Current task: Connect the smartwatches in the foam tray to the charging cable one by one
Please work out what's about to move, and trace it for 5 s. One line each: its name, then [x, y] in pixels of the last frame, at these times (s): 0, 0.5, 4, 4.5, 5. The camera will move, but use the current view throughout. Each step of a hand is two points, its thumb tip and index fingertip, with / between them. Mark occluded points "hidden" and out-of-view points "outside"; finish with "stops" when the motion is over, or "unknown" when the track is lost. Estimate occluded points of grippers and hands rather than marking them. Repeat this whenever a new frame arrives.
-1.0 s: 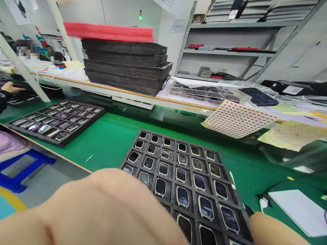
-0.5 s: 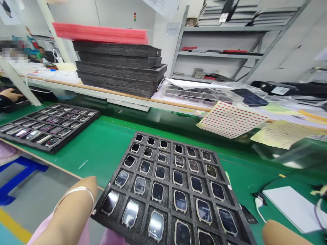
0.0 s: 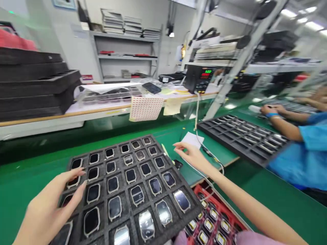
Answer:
black charging puck with white cable: [177, 164] [181, 157] [69, 187] hidden hidden
silver smartwatch: [77, 164] [77, 164] [77, 164] [82, 160] [79, 162]
right hand: [176, 151]/[173, 147] [177, 159]/[178, 157] unknown

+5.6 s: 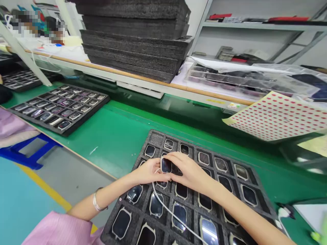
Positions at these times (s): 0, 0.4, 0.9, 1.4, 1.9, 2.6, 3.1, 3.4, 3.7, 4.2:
black charging puck with white cable: [161, 171] [161, 172] [165, 184] [164, 180] [166, 171] [167, 167] [164, 175] [164, 174] [165, 178] [166, 177]
silver smartwatch: [166, 165] [165, 166] [169, 179] [168, 175] [172, 155] [157, 144] stops
silver smartwatch: [169, 144] [169, 144] [169, 144] [169, 144] [169, 147] [170, 149] [170, 170] [169, 169] [170, 172] [170, 171]
left hand: [173, 178]/[170, 168] [173, 172]/[168, 170] [176, 185]/[171, 183] [173, 177]/[168, 177] [175, 182]/[171, 172] [176, 177]/[171, 172] [175, 187]/[172, 171] [174, 174]/[169, 175] stops
right hand: [168, 173]/[162, 160] [166, 174]/[162, 161] [184, 148]/[183, 145] [167, 182]/[165, 163] [166, 161]/[166, 150] [170, 154]/[169, 148] [169, 177]/[165, 164] [169, 176]/[163, 164] [168, 179]/[164, 167] [168, 179]/[163, 163]

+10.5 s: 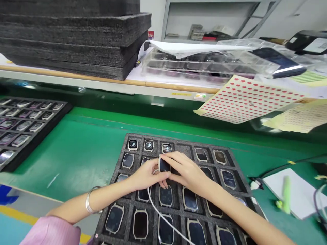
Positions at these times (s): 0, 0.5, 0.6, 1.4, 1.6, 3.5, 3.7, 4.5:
black charging puck with white cable: [161, 169] [159, 174] [160, 174] [161, 174] [161, 173] [160, 164] [161, 170] [160, 178]
silver smartwatch: [165, 165] [161, 171] [161, 170] [163, 170] [164, 170] [185, 155] stops
silver smartwatch: [201, 154] [201, 154] [201, 154] [201, 154] [201, 154] hidden [171, 165] [164, 170]
left hand: [173, 173]/[171, 167] [169, 172]/[164, 175] [169, 171]/[165, 173] [169, 172]/[166, 172] [168, 172]/[166, 171] [166, 188]/[167, 179] [170, 190]/[171, 172] [170, 182]/[165, 180]
right hand: [165, 173]/[159, 158] [162, 179]/[159, 161] stops

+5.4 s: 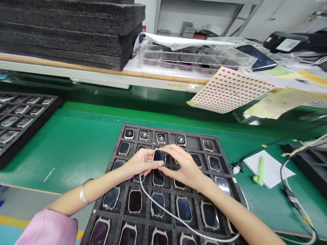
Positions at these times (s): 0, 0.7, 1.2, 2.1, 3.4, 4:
black charging puck with white cable: [157, 161] [157, 161] [159, 171] [158, 163] [162, 169] [160, 167]
silver smartwatch: [159, 157] [159, 158] [162, 168] [160, 159] [196, 145] [196, 145]
silver smartwatch: [208, 145] [208, 145] [208, 145] [208, 145] [212, 150] [163, 163]
left hand: [165, 161]/[161, 164] [164, 161]/[159, 165] [164, 173]/[162, 179] [166, 162]/[165, 160] [166, 174]/[164, 175] [169, 173]/[166, 167]
right hand: [161, 164]/[159, 152] [162, 165]/[158, 151] [170, 174]/[163, 159] [164, 164]/[158, 151] [211, 157]/[210, 147] [163, 170]/[158, 156]

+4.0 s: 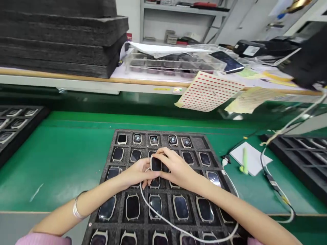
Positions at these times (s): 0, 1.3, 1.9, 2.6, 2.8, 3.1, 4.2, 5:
silver smartwatch: [156, 164] [154, 163] [199, 140] stops
silver smartwatch: [205, 159] [205, 159] [205, 159] [205, 159] [206, 157] [203, 153] [154, 166] [155, 166]
left hand: [163, 172]/[160, 167] [160, 167]/[159, 165] [163, 171]/[162, 168] [160, 175]/[162, 166] [160, 179]/[164, 166] [160, 182]/[163, 166] [160, 169]/[159, 165] [159, 169]/[158, 165]
right hand: [157, 170]/[152, 158] [154, 171]/[151, 155] [195, 144]/[195, 136] [204, 163]/[205, 156] [203, 163]/[203, 154] [201, 160]/[201, 152] [154, 172]/[151, 159] [153, 172]/[151, 160]

